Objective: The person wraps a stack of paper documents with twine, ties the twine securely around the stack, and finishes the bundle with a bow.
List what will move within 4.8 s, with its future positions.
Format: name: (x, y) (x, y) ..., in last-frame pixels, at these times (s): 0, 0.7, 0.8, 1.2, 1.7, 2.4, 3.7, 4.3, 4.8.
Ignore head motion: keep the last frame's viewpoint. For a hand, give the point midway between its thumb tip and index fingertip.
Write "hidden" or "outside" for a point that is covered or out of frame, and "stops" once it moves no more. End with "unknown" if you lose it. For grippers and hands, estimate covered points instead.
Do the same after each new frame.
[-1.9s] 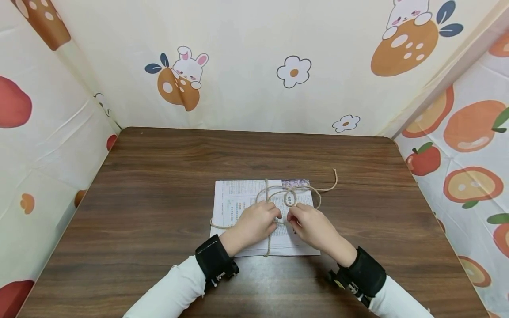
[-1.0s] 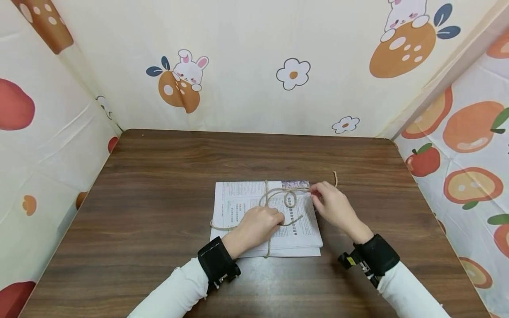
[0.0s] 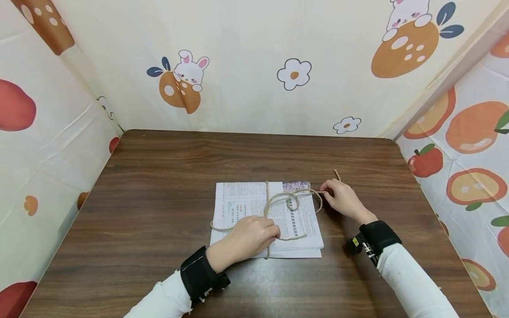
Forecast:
left hand: (278, 240) (254, 248) (252, 248) (245, 251) (239, 255) (259, 237) (271, 237) (246, 242) (224, 233)
right hand: (324, 193) (341, 184) (342, 184) (345, 184) (342, 188) (316, 192) (320, 190) (323, 188) (324, 187)

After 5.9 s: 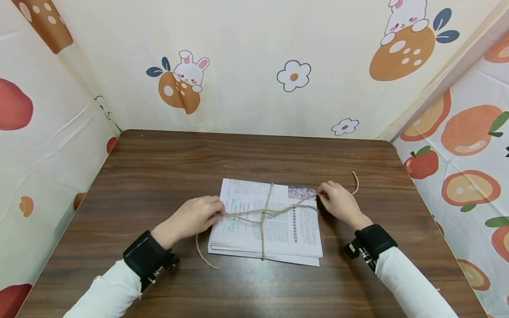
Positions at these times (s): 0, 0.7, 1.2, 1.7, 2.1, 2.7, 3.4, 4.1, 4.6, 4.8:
left hand: (219, 218) (238, 223) (255, 229) (247, 236) (242, 244) (247, 240) (253, 241) (269, 241) (262, 246) (264, 239)
right hand: (321, 195) (315, 195) (307, 201) (312, 192) (311, 189) (311, 190) (303, 199) (296, 198) (299, 193) (298, 193)

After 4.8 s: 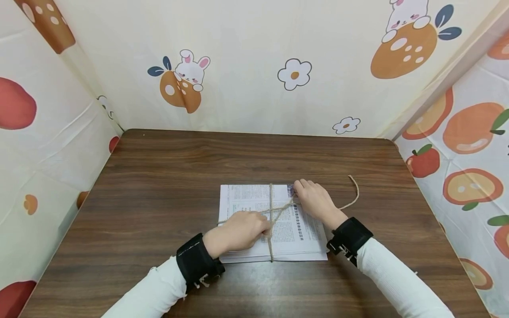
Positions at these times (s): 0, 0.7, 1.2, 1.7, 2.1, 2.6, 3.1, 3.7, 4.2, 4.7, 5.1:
left hand: (264, 237) (268, 226) (272, 220) (267, 222) (265, 227) (267, 225) (263, 233) (259, 225) (264, 220) (267, 212) (269, 208)
right hand: (298, 191) (294, 200) (292, 197) (290, 202) (288, 196) (288, 195) (287, 194) (289, 196) (291, 197) (289, 196) (285, 201)

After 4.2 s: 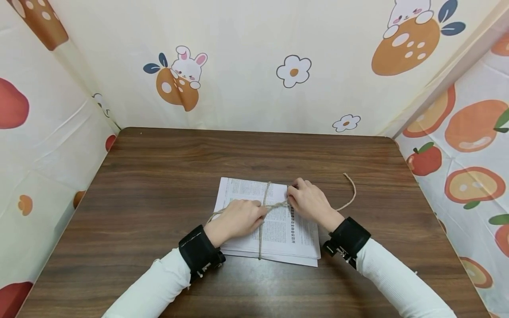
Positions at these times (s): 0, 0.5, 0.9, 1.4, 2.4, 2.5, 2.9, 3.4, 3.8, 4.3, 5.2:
left hand: (262, 221) (265, 213) (267, 209) (267, 206) (266, 201) (265, 200) (262, 198) (266, 198) (271, 200) (270, 200) (262, 199)
right hand: (290, 197) (288, 197) (284, 202) (288, 201) (294, 201) (295, 201) (300, 201) (305, 198) (302, 196) (298, 193) (285, 194)

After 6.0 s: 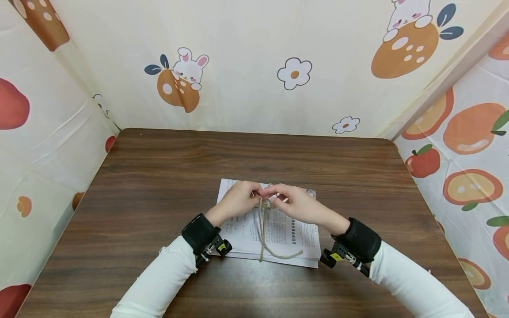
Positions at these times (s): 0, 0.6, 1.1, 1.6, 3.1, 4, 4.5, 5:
left hand: (263, 199) (265, 201) (267, 202) (263, 198) (251, 208) (248, 204) (261, 201) (259, 206)
right hand: (267, 199) (278, 198) (272, 205) (273, 205) (278, 206) (279, 207) (277, 208) (274, 211)

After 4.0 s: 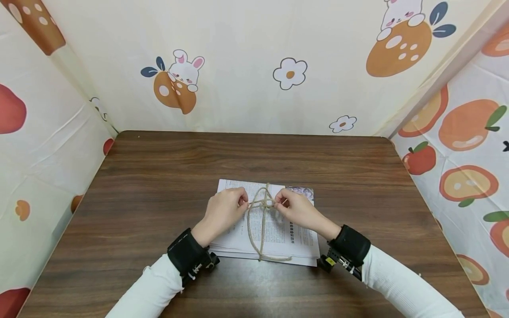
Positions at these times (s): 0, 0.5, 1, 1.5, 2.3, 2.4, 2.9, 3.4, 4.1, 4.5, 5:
tan twine: (265, 204) (265, 204) (265, 205) (263, 209) (261, 212) (260, 213) (258, 219) (258, 222) (256, 224) stops
left hand: (245, 204) (258, 201) (257, 206) (251, 212) (242, 221) (241, 221) (239, 224) (240, 225) (246, 223) stops
right hand: (276, 207) (274, 207) (271, 210) (267, 208) (260, 211) (261, 211) (257, 214) (252, 219) (255, 221) stops

